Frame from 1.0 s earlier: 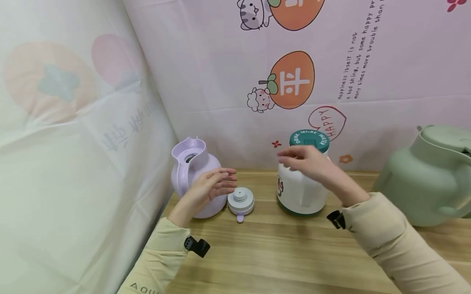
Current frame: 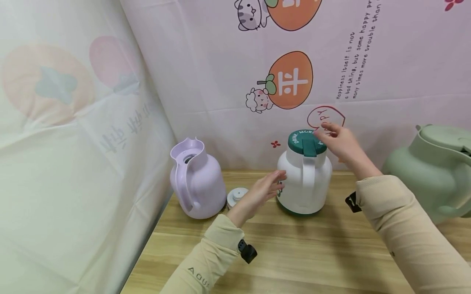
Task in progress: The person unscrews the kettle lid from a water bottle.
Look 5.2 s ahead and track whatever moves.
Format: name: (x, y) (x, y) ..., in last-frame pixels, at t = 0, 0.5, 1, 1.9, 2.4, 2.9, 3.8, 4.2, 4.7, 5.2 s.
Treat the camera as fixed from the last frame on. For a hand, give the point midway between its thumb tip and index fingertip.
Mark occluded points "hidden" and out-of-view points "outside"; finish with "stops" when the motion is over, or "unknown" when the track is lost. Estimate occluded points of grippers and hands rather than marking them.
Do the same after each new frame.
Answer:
dark green kettle lid: (307, 142) (306, 142) (305, 141) (304, 142) (292, 142) (283, 142) stops
white kettle with green base: (303, 180) (303, 180) (304, 179) (303, 179) (291, 179) (283, 179) stops
left hand: (287, 172) (297, 167) (304, 166) (299, 165) (289, 165) (280, 167) (288, 170) stops
right hand: (322, 125) (314, 131) (309, 138) (309, 138) (297, 138) (288, 139) stops

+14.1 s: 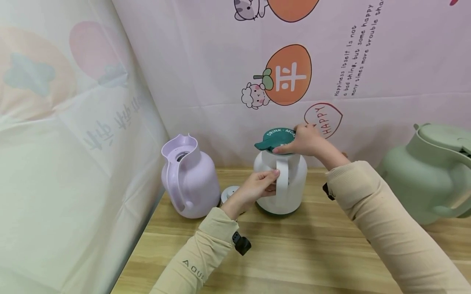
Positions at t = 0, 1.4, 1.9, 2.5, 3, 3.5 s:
right hand: (290, 140) (287, 131) (282, 139) stops

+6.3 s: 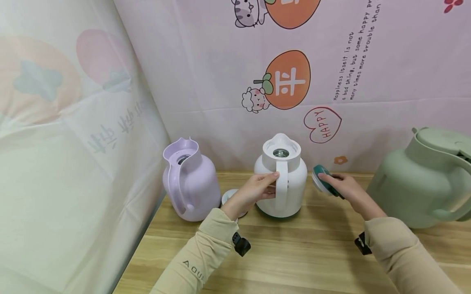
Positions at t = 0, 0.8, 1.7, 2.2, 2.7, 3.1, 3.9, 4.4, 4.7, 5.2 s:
dark green kettle lid: hidden (318, 190) (317, 196) (316, 200) (316, 200) (316, 200) (314, 197) (317, 198) (318, 199) (317, 202)

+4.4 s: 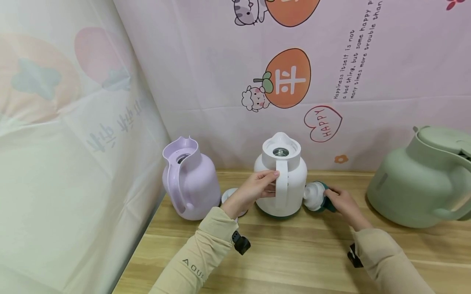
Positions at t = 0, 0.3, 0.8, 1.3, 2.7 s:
dark green kettle lid: (316, 197) (318, 198) (317, 202) (318, 205) (322, 206)

